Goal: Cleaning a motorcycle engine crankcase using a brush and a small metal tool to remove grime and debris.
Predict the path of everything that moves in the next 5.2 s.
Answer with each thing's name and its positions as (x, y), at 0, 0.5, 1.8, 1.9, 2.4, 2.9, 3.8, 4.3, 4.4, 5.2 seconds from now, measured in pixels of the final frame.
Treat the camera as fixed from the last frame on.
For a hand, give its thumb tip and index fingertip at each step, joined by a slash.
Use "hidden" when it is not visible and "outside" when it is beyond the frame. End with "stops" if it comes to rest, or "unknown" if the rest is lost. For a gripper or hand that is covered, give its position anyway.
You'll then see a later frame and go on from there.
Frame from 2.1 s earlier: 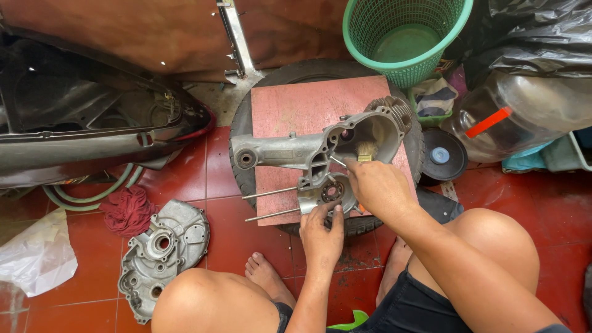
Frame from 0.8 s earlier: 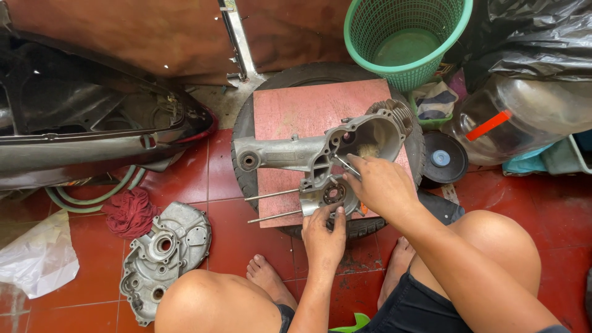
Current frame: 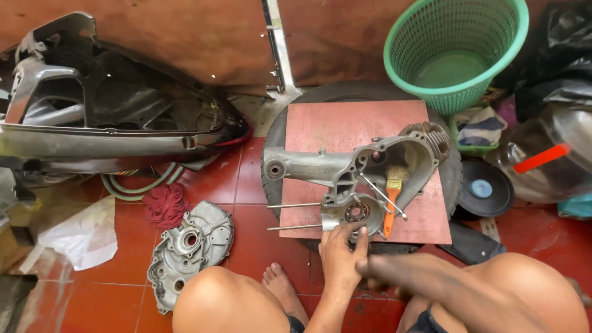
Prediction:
small silver wrench: (383, 196) (383, 196) (387, 185) (403, 186) (395, 191) (392, 191) (384, 208) (399, 191) (394, 193) (391, 189)
left hand: (366, 233)/(364, 226) (370, 238)/(364, 231) (366, 231)/(362, 226) (365, 231)/(362, 227) (363, 234)/(360, 229) (365, 232)/(362, 228) (382, 245)/(378, 238) (373, 236)/(372, 232) (374, 237)/(373, 233) (378, 240)/(377, 234)

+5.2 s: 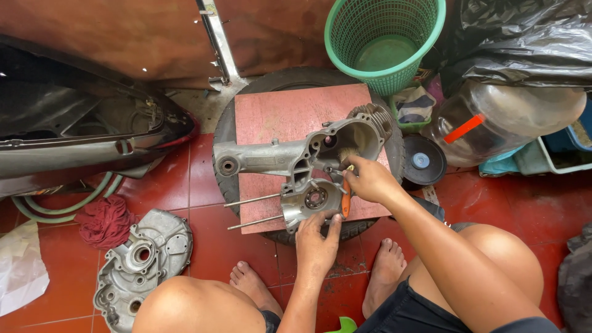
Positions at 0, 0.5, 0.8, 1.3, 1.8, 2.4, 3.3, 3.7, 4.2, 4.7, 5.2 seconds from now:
silver engine crankcase half with long studs: (306, 160) (306, 160) (306, 160) (310, 161) (309, 156) (318, 149) stops
orange-handled paintbrush: (347, 183) (347, 183) (347, 183) (347, 183) (347, 183) (347, 183) (347, 183) (378, 161) (387, 164) (350, 169) (339, 185)
small silver wrench: (346, 170) (340, 173) (370, 158) (369, 160) (365, 160) (361, 164) (352, 170) (356, 178) (361, 189) (343, 188) (298, 172)
black-handled screwdriver: hidden hidden hidden hidden hidden hidden (270, 178) (272, 227) (284, 176) (302, 183) (292, 179)
left hand: (339, 221)/(337, 215) (311, 213)/(309, 206) (269, 220)/(257, 224) (279, 216)/(268, 215) (282, 226)/(275, 215) (294, 196)/(296, 181) (270, 206)/(273, 188) (260, 242)/(273, 237) (271, 198)/(278, 188) (326, 190)/(306, 185) (294, 188)/(286, 182)
right hand: (348, 175)/(346, 171) (348, 175)/(351, 170) (369, 165)/(377, 161) (369, 167)/(372, 161) (369, 165)/(367, 160) (369, 170)/(364, 163) (359, 175)/(356, 169) (361, 183)/(359, 169) (374, 175)/(371, 166) (366, 179)/(355, 180) (363, 200)/(363, 190)

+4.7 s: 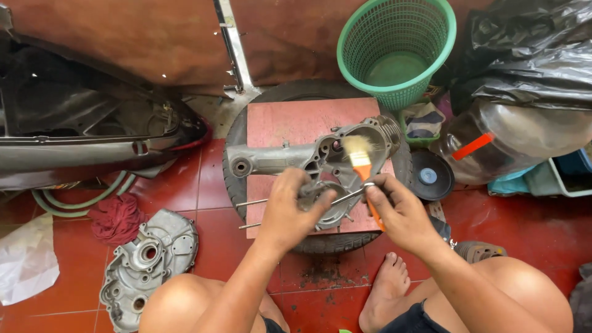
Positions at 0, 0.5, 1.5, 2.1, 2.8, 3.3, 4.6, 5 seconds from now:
orange-handled paintbrush: (364, 171) (349, 191) (290, 256) hidden hidden hidden hidden (228, 255)
small silver wrench: (350, 195) (305, 179) (289, 173) (295, 186) (297, 191) (294, 195) (295, 193) (291, 196)
black-handled screwdriver: (310, 189) (299, 186) (290, 184) (296, 200) (298, 207) (294, 208) stops
left hand: (333, 196)/(313, 191) (300, 194)/(292, 188) (284, 189)/(282, 173) (288, 208)/(289, 186) (288, 214)/(291, 192) (287, 218)/(287, 195) (283, 219)/(289, 194) (283, 221)/(287, 196)
right hand: (372, 188)/(361, 188) (368, 209)/(367, 200) (319, 264)/(310, 248) (305, 239)/(303, 227) (305, 253)/(302, 237) (300, 266)/(295, 247) (285, 249)/(277, 245) (281, 264)/(271, 257)

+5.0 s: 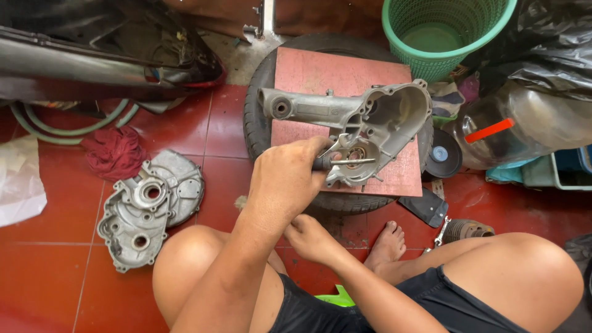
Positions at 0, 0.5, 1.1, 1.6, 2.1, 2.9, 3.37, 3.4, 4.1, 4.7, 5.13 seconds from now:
orange-handled paintbrush: (244, 203) (354, 178) (339, 171) (339, 185) (346, 177) (353, 167) (365, 166) (366, 166) (359, 181) (361, 186) (373, 176)
small silver wrench: (332, 148) (328, 150) (308, 132) (303, 128) (315, 131) (322, 135) (320, 138) (319, 138) (316, 143) stops
black-handled screwdriver: (331, 163) (326, 163) (302, 134) (297, 129) (311, 138) (316, 141) (313, 143) (312, 144) (309, 147) (308, 150) (306, 151)
left hand: (319, 173)/(327, 147) (315, 172)/(323, 154) (309, 145)/(305, 141) (304, 136)/(299, 143) (308, 148)/(305, 141) (311, 153)/(311, 140) (307, 157)/(308, 144) (307, 157)/(308, 144) (307, 156)/(305, 149) (303, 158)/(302, 151) (307, 159)/(304, 154)
right hand: (291, 224)/(280, 216) (361, 188)/(360, 177) (354, 189)/(353, 182) (340, 191)/(339, 179) (351, 186)/(346, 178) (353, 177)/(346, 167) (370, 166)/(362, 163) (368, 169)/(361, 165) (359, 185)/(355, 179) (360, 192)/(355, 183) (365, 179)/(364, 167)

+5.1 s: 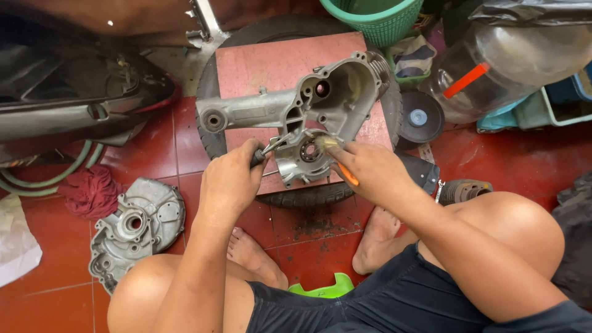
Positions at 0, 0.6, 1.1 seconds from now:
orange-handled paintbrush: (339, 161) (324, 177) (321, 160)
right hand: (331, 166)/(328, 153) (326, 180)/(325, 169) (320, 170)/(312, 158)

